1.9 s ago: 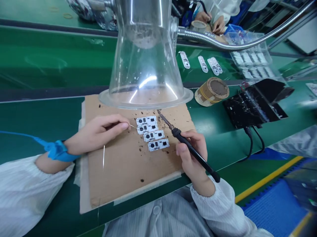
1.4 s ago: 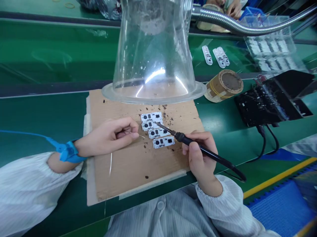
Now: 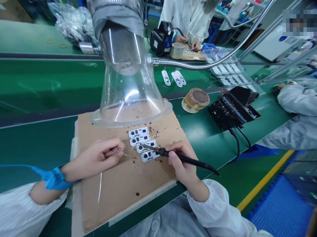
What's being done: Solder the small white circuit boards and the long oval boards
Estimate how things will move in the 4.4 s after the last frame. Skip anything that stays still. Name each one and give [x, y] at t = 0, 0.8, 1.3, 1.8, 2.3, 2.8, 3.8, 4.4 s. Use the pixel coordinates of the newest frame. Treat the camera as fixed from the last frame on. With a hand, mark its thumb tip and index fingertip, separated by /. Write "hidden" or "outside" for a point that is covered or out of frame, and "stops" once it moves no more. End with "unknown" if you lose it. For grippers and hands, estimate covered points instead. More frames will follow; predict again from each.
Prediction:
black soldering iron: [177, 157] [175, 157] [175, 157] [179, 158] [177, 160] [175, 159] [175, 158] [172, 151]
thin solder wire: [112, 151] [112, 152] [112, 151] [110, 150] [109, 149] [109, 149] [110, 148] [102, 145]
left hand: [120, 152]/[117, 157] [120, 151]/[118, 156] [122, 150]/[119, 157] [119, 148]/[118, 154] [120, 150]/[118, 155] [121, 149]/[120, 154] [122, 147]/[120, 152] [115, 142]/[113, 149]
right hand: [169, 151]/[167, 152] [167, 151]/[165, 153] [165, 151]/[163, 153] [172, 152]/[169, 150] [167, 154]/[165, 154] [164, 155]/[163, 155] [165, 153]/[163, 153] [162, 146]/[160, 147]

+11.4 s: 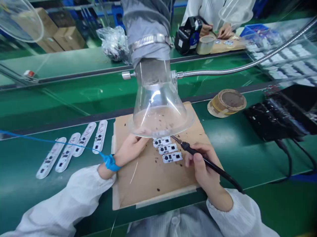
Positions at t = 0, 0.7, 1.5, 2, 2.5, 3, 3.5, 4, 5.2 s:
black soldering iron: [204, 160] [194, 164] [195, 156] [195, 158] [194, 159] [194, 160] [193, 160] stops
thin solder wire: [141, 150] [131, 159] [127, 153] [127, 154] [127, 154] [127, 154] [128, 153] stops
left hand: [150, 133]/[149, 140] [147, 153]/[135, 161] [138, 148]/[126, 156] [137, 148]/[125, 156] [136, 150]/[123, 156] [136, 150]/[124, 156] [138, 149]/[126, 156] [138, 149]/[127, 157] [142, 149]/[131, 155]
right hand: [196, 153]/[191, 148] [179, 154]/[178, 158] [183, 156]/[185, 148] [188, 156]/[186, 150] [186, 156]/[184, 152] [184, 156]/[183, 153] [183, 156]/[181, 153] [181, 156]/[179, 152] [179, 156]/[178, 151]

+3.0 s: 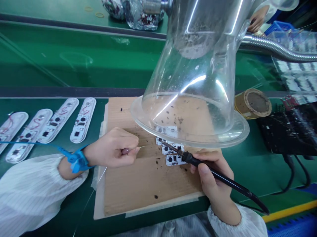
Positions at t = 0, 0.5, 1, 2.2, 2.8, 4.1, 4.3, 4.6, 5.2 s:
left hand: [135, 147]/[118, 155] [138, 146]/[121, 155] [138, 146]/[122, 155] [142, 146]/[126, 153] [145, 147]/[130, 154] stops
right hand: [196, 163]/[194, 158] [195, 163]/[193, 158] [192, 162]/[191, 157] [188, 160]/[188, 155] [188, 161]/[188, 155] [195, 159]/[193, 155] stops

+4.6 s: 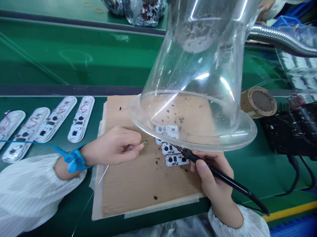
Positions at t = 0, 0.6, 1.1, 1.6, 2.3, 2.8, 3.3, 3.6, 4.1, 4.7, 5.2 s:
black soldering iron: [211, 169] [209, 169] [207, 169] [206, 169] [207, 169] [213, 170] [211, 169] [210, 170] [210, 170] [234, 164] [241, 178]
right hand: [195, 159]/[194, 155] [194, 160]/[193, 155] [191, 159]/[190, 154] [190, 158]/[189, 155] [190, 159]/[190, 157] [197, 160]/[196, 155] [195, 161]/[195, 156] [193, 161]/[192, 156] [195, 162]/[195, 156] [230, 159]/[227, 151] [221, 163]/[221, 158]

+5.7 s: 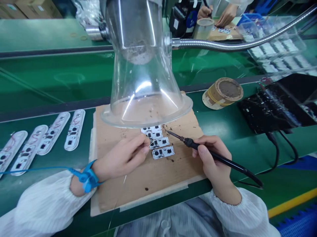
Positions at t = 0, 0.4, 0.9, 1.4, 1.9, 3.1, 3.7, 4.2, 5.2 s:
black soldering iron: [212, 154] [223, 162] [227, 165] [200, 171] [193, 135] [183, 144] [180, 143] stops
thin solder wire: [134, 157] [145, 165] [141, 167] [116, 171] [108, 146] [111, 151] [111, 150] [112, 151] [113, 148]
left hand: [147, 147]/[146, 152] [160, 159]/[158, 165] [152, 163]/[151, 170] [129, 167]/[124, 177] [121, 145]/[117, 153] [123, 147]/[117, 155] [124, 146]/[118, 154] [124, 146]/[119, 154] [126, 145]/[118, 152]
right hand: [198, 145]/[197, 144] [209, 152]/[206, 153] [212, 155]/[210, 157] [187, 164]/[184, 160] [184, 124]/[181, 127] [170, 140]/[167, 142] [169, 138]/[166, 140] [169, 139]/[167, 141] [169, 137]/[164, 136]

